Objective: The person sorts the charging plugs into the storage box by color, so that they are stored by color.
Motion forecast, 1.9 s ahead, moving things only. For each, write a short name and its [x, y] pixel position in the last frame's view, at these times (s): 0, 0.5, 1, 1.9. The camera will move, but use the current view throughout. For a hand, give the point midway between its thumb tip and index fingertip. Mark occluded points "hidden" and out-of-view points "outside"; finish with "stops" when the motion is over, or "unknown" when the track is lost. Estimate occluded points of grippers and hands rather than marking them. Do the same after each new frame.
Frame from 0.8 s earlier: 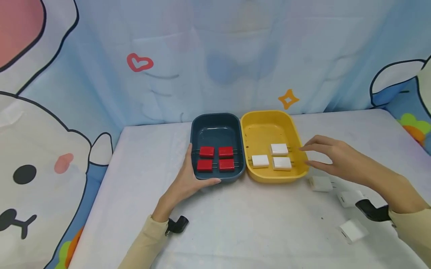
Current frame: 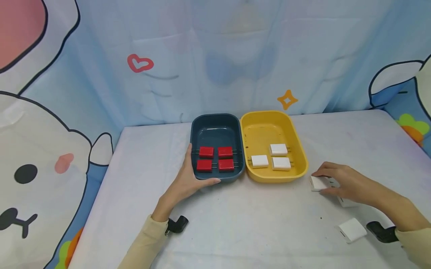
white charging plug: [320, 183] [319, 183] [327, 167] [269, 141]
right hand: [323, 184] [321, 184] [330, 168] [274, 143]

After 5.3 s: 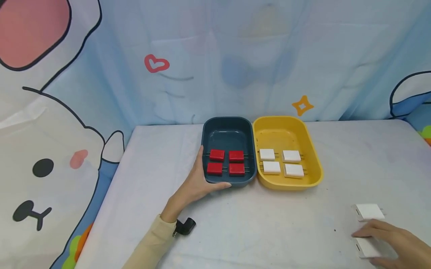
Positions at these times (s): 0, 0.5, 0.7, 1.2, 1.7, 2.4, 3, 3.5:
white charging plug: [368, 247] [367, 246] [361, 233] [321, 161] [297, 138] [291, 139] [288, 138] [287, 143]
right hand: [366, 249] [366, 248] [359, 235] [323, 165] [299, 141] [295, 141] [292, 142] [292, 145]

